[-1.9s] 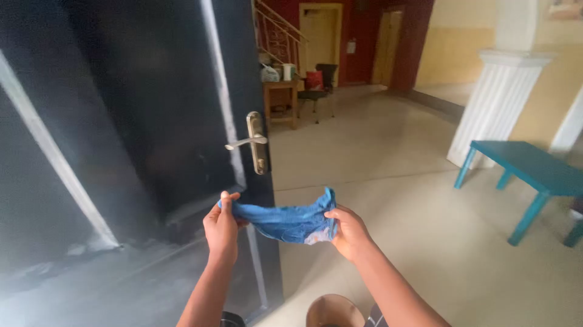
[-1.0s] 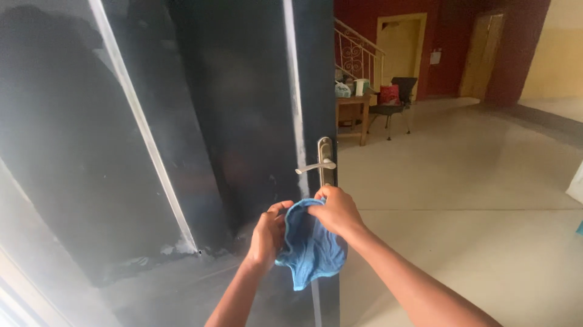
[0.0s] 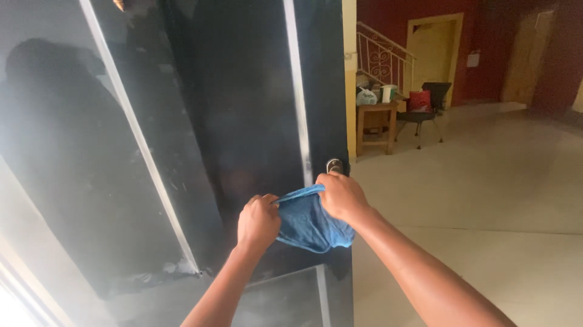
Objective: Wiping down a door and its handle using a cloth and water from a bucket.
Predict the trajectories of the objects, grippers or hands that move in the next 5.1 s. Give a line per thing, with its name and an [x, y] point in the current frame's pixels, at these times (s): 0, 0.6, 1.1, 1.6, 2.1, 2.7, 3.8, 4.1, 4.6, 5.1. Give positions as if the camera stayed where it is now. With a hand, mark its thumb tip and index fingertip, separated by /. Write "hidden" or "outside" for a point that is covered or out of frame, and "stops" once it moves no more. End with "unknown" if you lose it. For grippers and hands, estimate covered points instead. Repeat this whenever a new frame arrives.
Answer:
blue cloth: [310, 221] [289, 187] [206, 68] [156, 140] [114, 97] [214, 260] [280, 211] [298, 220] [290, 197] [299, 244]
left hand: [274, 206]/[277, 198] [250, 144]/[255, 138] [192, 78]/[186, 31] [178, 190]/[164, 153] [138, 130]/[115, 95] [222, 268]/[209, 244] [297, 248]/[294, 222] [306, 257]/[307, 228] [300, 232]/[299, 210] [311, 273]/[309, 249]
right hand: [322, 188]/[320, 187] [305, 139]/[313, 139] [223, 18]/[213, 9] [178, 159]/[149, 139] [131, 105]/[105, 81] [235, 281]/[229, 256] [292, 239]/[295, 213] [309, 250]/[308, 221] [308, 237]/[306, 201] [318, 265]/[318, 239]

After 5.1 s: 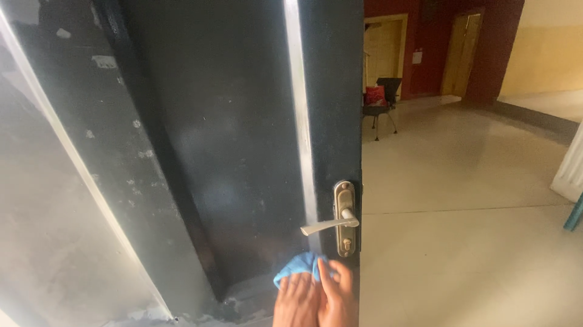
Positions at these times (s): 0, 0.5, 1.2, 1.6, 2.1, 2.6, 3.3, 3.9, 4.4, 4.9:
blue cloth: [302, 268] [301, 212] [347, 263] [309, 238] [343, 248] [344, 204] [354, 229] [372, 231] [321, 303] [335, 268]
left hand: [318, 297]/[313, 273] [316, 247]/[312, 209] [348, 287]/[358, 269] [286, 223]/[294, 214] [329, 220]/[334, 215] [339, 222]/[330, 233] [336, 224]/[330, 228] [347, 213]/[338, 211] stops
right hand: [323, 287]/[321, 261] [318, 276]/[320, 246] [359, 267]/[369, 253] [301, 246]/[306, 230] [345, 232]/[345, 214] [352, 203]/[346, 193] [357, 217]/[358, 214] [372, 201]/[381, 200] [337, 287]/[328, 273] [339, 260]/[341, 254]

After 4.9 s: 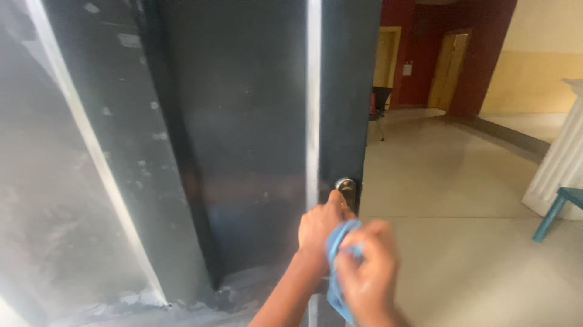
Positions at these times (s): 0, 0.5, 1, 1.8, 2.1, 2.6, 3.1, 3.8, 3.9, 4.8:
blue cloth: [339, 259] [320, 133] [327, 54] [339, 129] [332, 46] [345, 160] [359, 103] [366, 202] [371, 209] [354, 186]
left hand: [346, 210]/[338, 208] [349, 210]/[336, 211] [349, 209]/[338, 221] [362, 216]/[344, 231] [364, 211]/[344, 226] [363, 214]/[345, 222] [371, 222]/[347, 236] [372, 233]/[346, 242] [368, 241]/[344, 246] [358, 237]/[349, 237]
right hand: [342, 252]/[346, 246] [308, 138]/[302, 131] outside [326, 133]/[319, 110] [326, 2]/outside [361, 123]/[365, 122] [366, 55]/[406, 32] [368, 182]/[367, 173] [367, 191]/[362, 182] [344, 190]/[377, 153]

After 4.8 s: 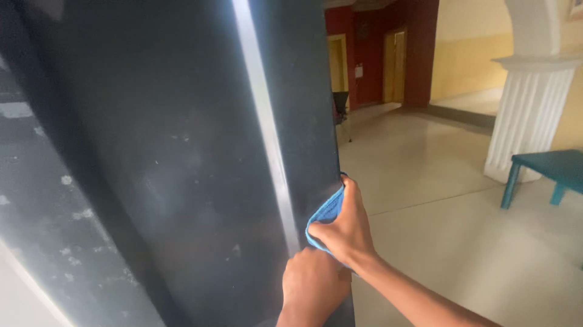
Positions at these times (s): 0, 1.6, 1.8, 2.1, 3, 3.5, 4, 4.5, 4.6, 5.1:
blue cloth: [326, 216] hidden [273, 109] [286, 192] [275, 132] [293, 62] [324, 168] [352, 230] stops
left hand: [342, 272]/[332, 274] [343, 259]/[324, 272] [339, 257]/[324, 265] [338, 258]/[329, 266] [336, 257]/[325, 266] [343, 258]/[326, 269] [342, 255]/[327, 268] [335, 266]/[325, 263] [335, 268]/[324, 264] [341, 274]/[329, 269]

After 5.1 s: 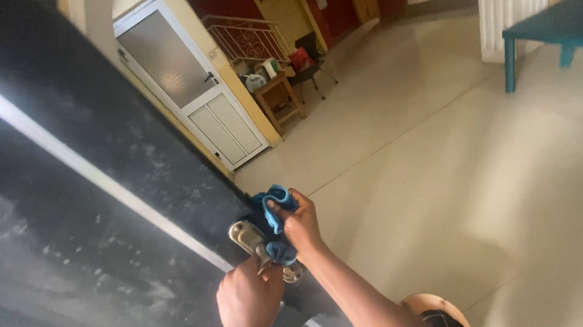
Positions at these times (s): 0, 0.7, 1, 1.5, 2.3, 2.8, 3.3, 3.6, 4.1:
blue cloth: [278, 213] [283, 219] [292, 231] [293, 236] [306, 305] outside [308, 289] outside [310, 305]
left hand: [275, 267]/[265, 264] [278, 256]/[266, 264] [279, 257]/[268, 259] [276, 255]/[266, 269] [257, 267]/[252, 283] [253, 269]/[252, 281] [257, 269]/[253, 280] stops
right hand: [269, 203]/[273, 201] [269, 213]/[266, 200] [277, 209]/[275, 209] [291, 238]/[288, 229] [275, 292]/[265, 275] outside [304, 291]/[303, 280] [274, 325]/[261, 310] [306, 320]/[300, 308]

